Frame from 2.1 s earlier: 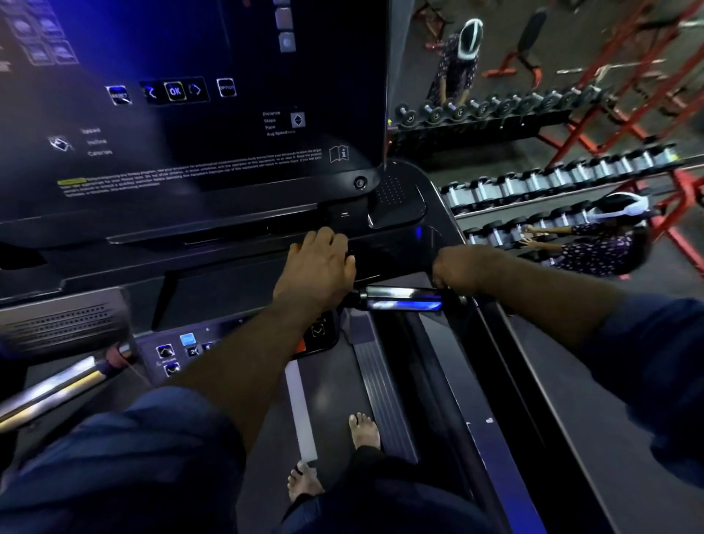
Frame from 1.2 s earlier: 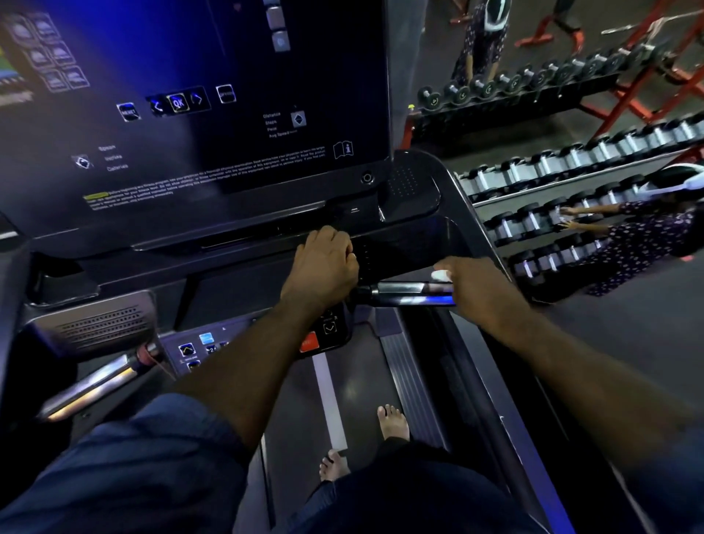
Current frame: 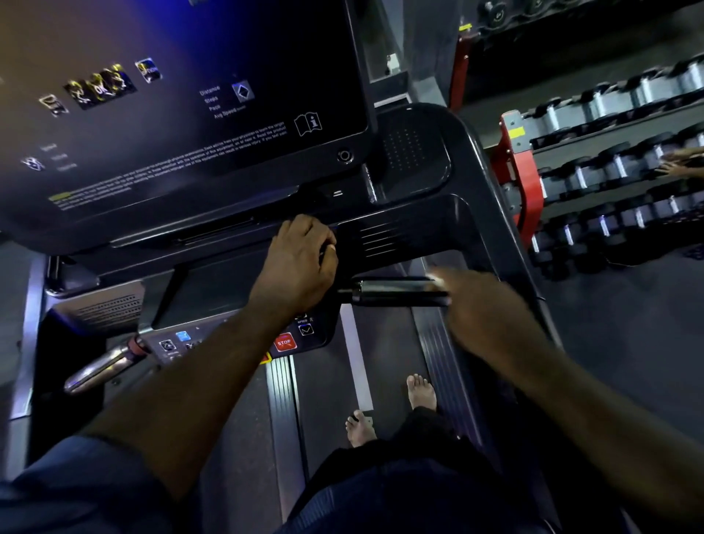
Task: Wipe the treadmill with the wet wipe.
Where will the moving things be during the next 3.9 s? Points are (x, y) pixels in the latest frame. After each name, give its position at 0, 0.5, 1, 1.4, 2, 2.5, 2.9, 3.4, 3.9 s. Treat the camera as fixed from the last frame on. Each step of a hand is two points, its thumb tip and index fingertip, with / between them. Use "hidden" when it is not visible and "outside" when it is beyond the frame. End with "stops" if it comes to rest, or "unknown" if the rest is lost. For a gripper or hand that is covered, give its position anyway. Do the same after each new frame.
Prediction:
white wet wipe: (436, 280) (424, 275) (352, 275) (360, 274) (394, 283) (373, 296) (359, 312) stops
left hand: (331, 247)/(330, 245) (323, 246)/(328, 242) (317, 245)/(326, 244) (328, 242)/(329, 243) (357, 294)/(369, 267) (348, 281)/(364, 271) stops
right hand: (446, 297)/(419, 278) (435, 280)/(423, 290) (369, 308)/(342, 284) (387, 316)/(352, 283) (405, 331)/(413, 290) (366, 334)/(375, 303) (343, 328)/(371, 306) (362, 315)/(361, 300) (387, 322)/(380, 291)

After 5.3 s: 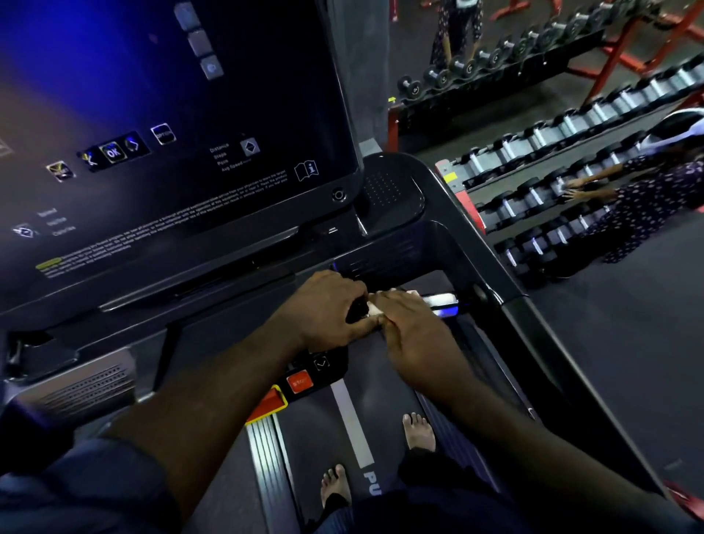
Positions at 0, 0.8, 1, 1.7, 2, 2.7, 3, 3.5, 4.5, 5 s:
white wet wipe: (377, 307) (418, 293) (386, 303) (348, 303) (307, 292) (326, 308) (471, 345) (563, 372) (525, 313) (629, 442)
left hand: (382, 318)/(361, 308) (376, 297)/(345, 282) (319, 285)/(311, 286) (289, 309)/(274, 302) (268, 301)/(268, 300) (275, 306)/(279, 298) (362, 332)/(351, 312) (476, 371)/(476, 316) (497, 337)/(494, 292) (562, 397)/(579, 352)
right hand: (389, 321)/(377, 302) (429, 295)/(411, 285) (398, 310)/(381, 295) (359, 304)/(341, 298) (321, 299)/(300, 287) (343, 312)/(317, 300) (482, 332)/(467, 321) (561, 406)/(541, 365) (516, 343)/(527, 300) (519, 428)/(618, 418)

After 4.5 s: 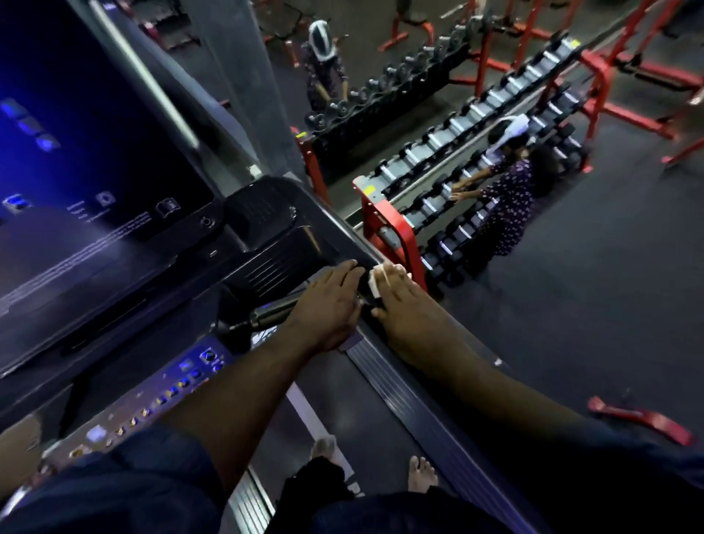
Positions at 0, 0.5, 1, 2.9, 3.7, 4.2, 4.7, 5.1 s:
white wet wipe: (382, 279) (466, 353) (527, 428) hidden (508, 371) (457, 330) (409, 286) (398, 297)
left hand: (361, 303)/(356, 269) (418, 335)/(430, 298) (473, 387)/(480, 357) (546, 388)/(537, 376) unknown
right hand: (379, 304)/(382, 269) (396, 372)/(455, 337) (437, 418)/(529, 423) unknown

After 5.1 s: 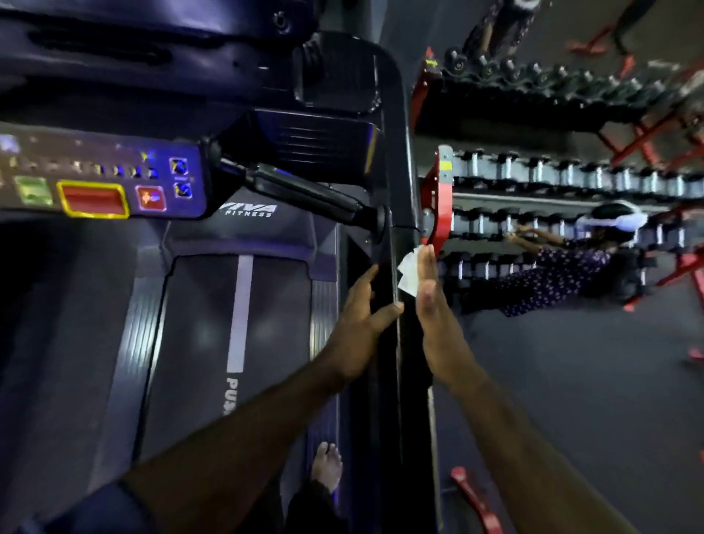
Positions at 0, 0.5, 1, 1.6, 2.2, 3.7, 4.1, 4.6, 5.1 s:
white wet wipe: (410, 271) (371, 248) (369, 299) (373, 343) (372, 350) outside outside outside outside
left hand: (396, 302)/(382, 272) (329, 347)/(365, 355) (317, 378)/(361, 383) (328, 393)/(382, 437) (320, 453)/(385, 496) outside outside outside outside
right hand: (415, 284)/(416, 250) (341, 317)/(372, 274) (354, 367)/(374, 327) (365, 386)/(375, 344) (358, 430)/(364, 368) outside outside outside outside

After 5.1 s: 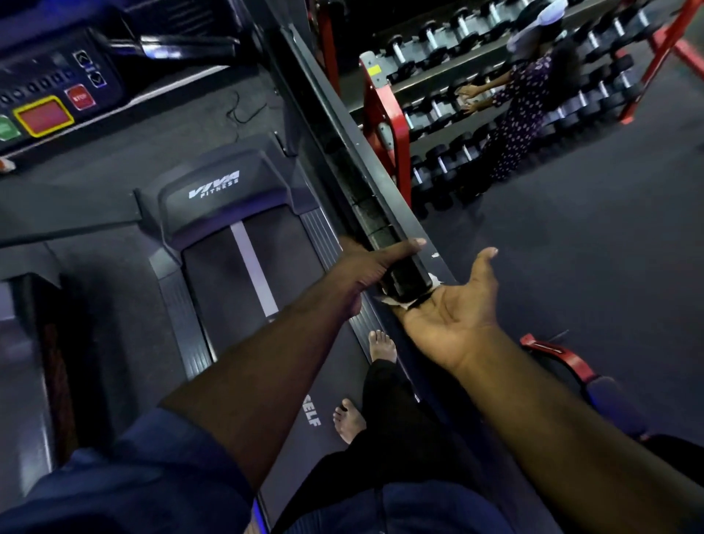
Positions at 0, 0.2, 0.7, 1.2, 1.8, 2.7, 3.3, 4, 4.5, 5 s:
white wet wipe: (409, 298) (385, 294) (331, 200) (315, 148) (294, 81) outside outside outside outside outside
left hand: (427, 239)/(374, 239) (413, 241)/(378, 243) (294, 144)/(330, 180) (285, 115)/(322, 137) (245, 46)/(287, 90) (70, 4)/(73, 5) outside outside outside outside
right hand: (480, 237)/(398, 263) (458, 208)/(388, 262) (368, 119)/(347, 193) (342, 144)/(329, 153) (300, 114)/(282, 85) outside outside outside outside outside

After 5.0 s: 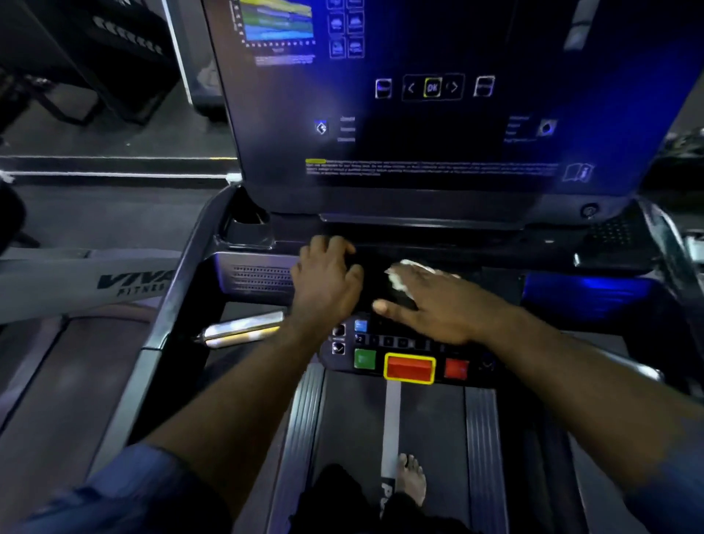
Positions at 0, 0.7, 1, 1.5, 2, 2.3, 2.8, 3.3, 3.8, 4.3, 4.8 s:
white wet wipe: (409, 274) (446, 297) (487, 278) (437, 283) (309, 275) (306, 270) (157, 288) (148, 312) (155, 302) (163, 272) (165, 260)
left hand: (352, 268)/(347, 256) (376, 273)/(362, 271) (381, 275)/(367, 280) (331, 271)/(333, 262) (265, 301)/(271, 285) (213, 296)/(218, 280) (163, 313)/(157, 313) (187, 338)/(151, 343) (187, 338)/(105, 319) (178, 343)/(77, 319) (185, 350)/(123, 304)
right hand: (375, 310)/(387, 272) (402, 348)/(425, 292) (446, 292)/(472, 275) (374, 314)/(414, 276) (300, 312)/(302, 274) (323, 276)/(300, 271) (180, 296)/(160, 282) (155, 328)/(144, 320) (163, 326)/(150, 320) (166, 287)/(166, 287) (161, 285)/(165, 284)

